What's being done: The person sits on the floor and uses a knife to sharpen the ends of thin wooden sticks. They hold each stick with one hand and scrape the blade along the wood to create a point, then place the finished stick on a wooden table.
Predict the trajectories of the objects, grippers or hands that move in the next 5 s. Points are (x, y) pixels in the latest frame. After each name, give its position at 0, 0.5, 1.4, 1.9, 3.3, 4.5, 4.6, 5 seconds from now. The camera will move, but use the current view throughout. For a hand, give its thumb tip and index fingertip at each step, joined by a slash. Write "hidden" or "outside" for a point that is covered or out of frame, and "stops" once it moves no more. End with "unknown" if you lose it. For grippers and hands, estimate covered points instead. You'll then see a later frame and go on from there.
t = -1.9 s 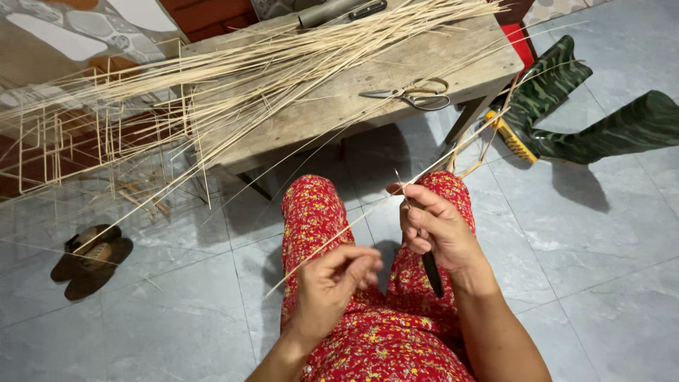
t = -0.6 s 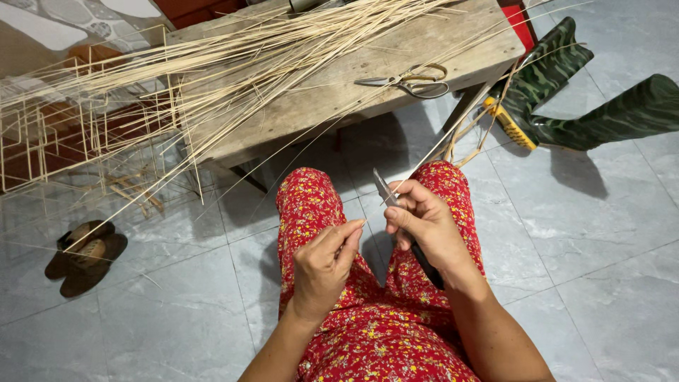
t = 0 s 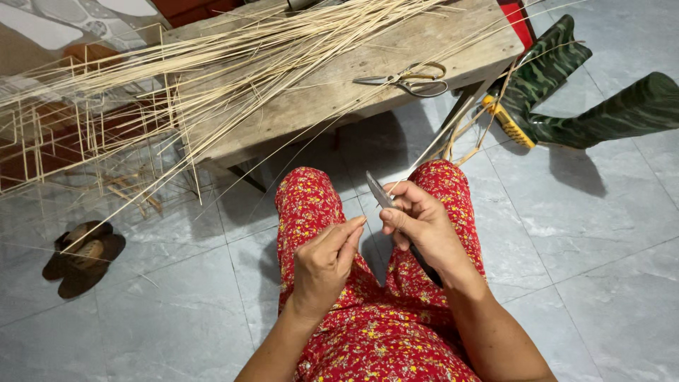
black-handled knife: (404, 230) (415, 223) (417, 218) (450, 202) (442, 206) (393, 239) (401, 231) (441, 213)
thin wooden stick: (440, 138) (436, 136) (437, 141) (437, 154) (428, 154) (430, 135) (430, 137) (432, 150)
left hand: (358, 230)/(360, 216) (360, 239)/(361, 226) (350, 246)/(352, 232) (334, 256)/(338, 244) (330, 255)/(334, 241) (343, 229)/(348, 222) (343, 231)/(347, 223) (334, 247)/(339, 239)
right hand: (384, 211)/(380, 196) (394, 198)/(392, 192) (401, 189)/(400, 188) (440, 157)/(437, 156) (425, 169)/(417, 159) (370, 219)/(362, 202) (378, 210)/(371, 197) (427, 170)/(423, 162)

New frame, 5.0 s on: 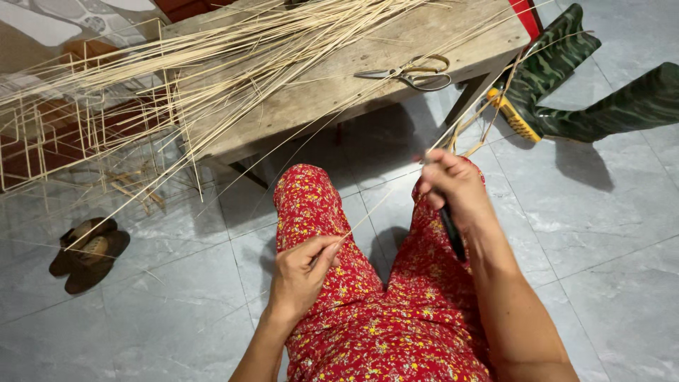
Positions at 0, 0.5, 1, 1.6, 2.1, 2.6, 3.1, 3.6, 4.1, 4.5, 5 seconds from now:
black-handled knife: (443, 210) (426, 230) (385, 238) (430, 206) (413, 228) (393, 242) (434, 215) (431, 216) (387, 237) (404, 233) (423, 235)
thin wooden stick: (435, 146) (475, 116) (429, 135) (429, 141) (476, 110) (471, 115) (462, 124) (471, 122) (432, 127) (434, 129) (435, 137)
left hand: (335, 245)/(340, 236) (350, 229)/(356, 219) (345, 226)/(348, 222) (339, 238)/(344, 231) (354, 224)/(359, 217) (350, 227)/(353, 223) (340, 238)/(344, 231) (343, 232)/(348, 226) (352, 224)/(354, 224) stops
right hand: (429, 166)/(425, 159) (401, 197)/(390, 182) (364, 224)/(355, 208) (412, 174)/(407, 166) (395, 203)/(385, 181) (377, 225)/(366, 206) (415, 181)/(408, 167) (408, 192)/(400, 173) (368, 228)/(358, 208) (380, 215)/(370, 196) (397, 198)/(380, 180)

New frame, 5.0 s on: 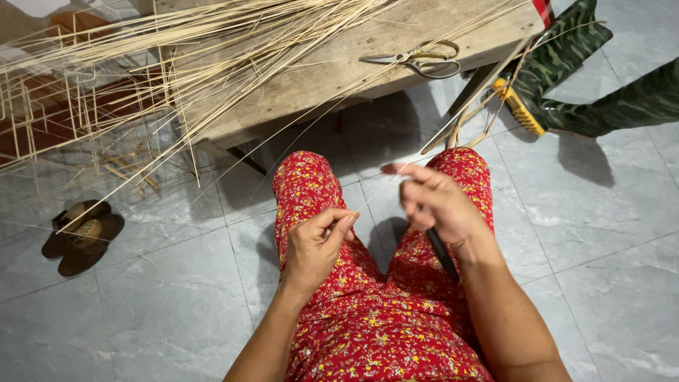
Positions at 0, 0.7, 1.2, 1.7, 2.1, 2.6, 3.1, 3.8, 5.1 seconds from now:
black-handled knife: (429, 228) (430, 227) (424, 240) (422, 225) (428, 212) (400, 261) (426, 224) (425, 220) (433, 215)
thin wooden stick: (446, 127) (443, 126) (486, 105) (453, 117) (445, 129) (490, 100) (445, 133) (475, 112) (475, 114)
left hand: (352, 218)/(356, 212) (350, 218)/(355, 216) (346, 219)/(350, 217) (340, 222)/(345, 217) (330, 228)/(336, 223) (336, 223)/(343, 217) (320, 234)/(327, 227) (313, 230)/(318, 221) (305, 236)/(312, 228)
right hand: (404, 189)/(387, 170) (408, 185)/(388, 167) (392, 203)/(375, 179) (399, 192)/(381, 170) (416, 181)/(396, 163) (366, 227)/(349, 200) (406, 187)/(389, 163) (409, 184)/(393, 162) (416, 178)/(401, 157)

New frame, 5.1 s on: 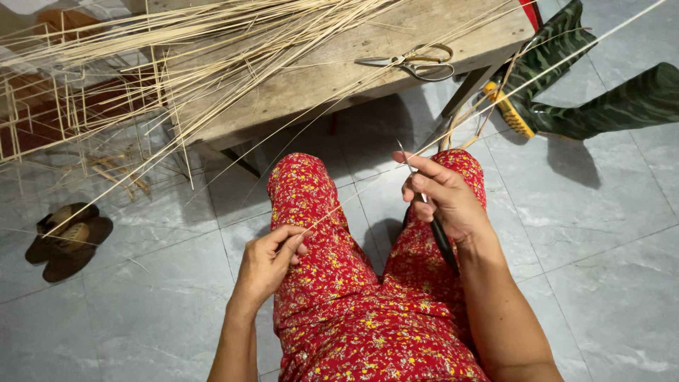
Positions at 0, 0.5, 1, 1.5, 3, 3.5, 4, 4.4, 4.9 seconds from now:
black-handled knife: (431, 214) (432, 216) (395, 236) (436, 213) (462, 208) (456, 170) (456, 167) (457, 169) (461, 163)
thin wooden stick: (472, 115) (456, 123) (449, 113) (429, 143) (379, 156) (406, 115) (470, 29) (476, 40) (464, 47)
left hand: (303, 236)/(310, 228) (306, 233)/(314, 227) (336, 216)/(342, 211) (316, 227)/(323, 220) (312, 222)/(319, 216) (354, 148)/(357, 146) (405, 64)/(410, 59) (421, 61)/(426, 54) (404, 82)/(400, 67)
right hand: (414, 178)/(398, 157) (411, 178)/(395, 159) (371, 210)/(354, 190) (416, 174)/(403, 154) (454, 164)/(443, 140) (454, 127)/(445, 109) (457, 125)/(449, 118) stops

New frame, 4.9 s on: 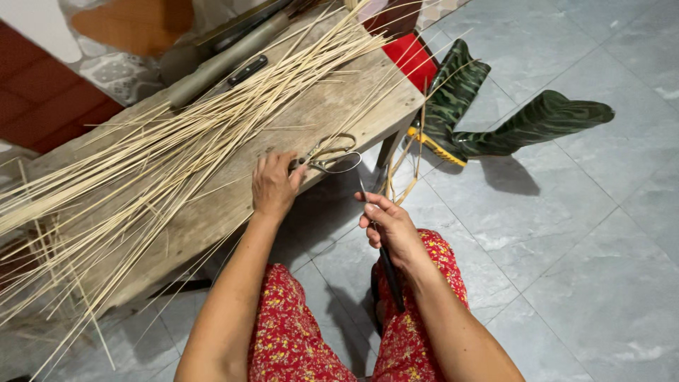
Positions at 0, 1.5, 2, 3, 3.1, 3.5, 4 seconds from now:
black-handled knife: (381, 244) (383, 246) (383, 244) (373, 188) (372, 188) (372, 194) (410, 191)
metal scissors: (311, 159) (311, 159) (311, 159) (323, 158) (323, 159) (329, 165) (378, 146)
long thin bamboo strip: hidden hidden hidden hidden hidden (311, 176) (317, 154)
left hand: (305, 168)/(295, 154) (300, 175)/(295, 161) (296, 169)/(289, 159) (291, 170)/(285, 167) (290, 169)/(284, 168) (295, 170)/(288, 170) (294, 176)/(293, 164)
right hand: (368, 206)/(358, 196) (368, 205)/(359, 196) (369, 205)/(360, 196) (359, 144)/(362, 152) (361, 145)/(363, 152) (367, 144)/(366, 156) (422, 141)/(413, 150)

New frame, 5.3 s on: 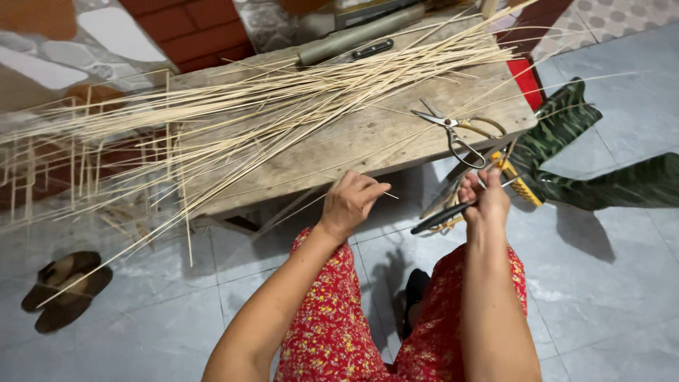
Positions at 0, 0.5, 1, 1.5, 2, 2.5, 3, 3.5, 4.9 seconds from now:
black-handled knife: (462, 208) (466, 217) (461, 218) (423, 218) (420, 219) (422, 215) (420, 219) (419, 239) (405, 275)
long thin bamboo strip: (390, 151) (379, 149) (367, 154) (364, 153) (375, 147) (375, 147) (375, 147) hidden hidden
thin wooden stick: hidden hidden hidden hidden hidden (332, 108) (306, 87) (235, 70) (355, 249)
left hand: (377, 195)/(385, 187) (266, 150)/(270, 138) (129, 142)/(134, 132) (115, 147)/(119, 135) (234, 146)/(215, 136) (279, 153)/(275, 152) (251, 133)/(250, 131) (219, 200)/(218, 193) (274, 346)/(279, 335)
right hand: (498, 170)/(480, 173) (492, 175)/(472, 174) (482, 173)/(463, 174) (421, 177)/(407, 179) (415, 176)/(401, 178) (419, 174)/(404, 177) (419, 174)/(404, 177) (414, 184)/(395, 189) (392, 236)/(377, 213)

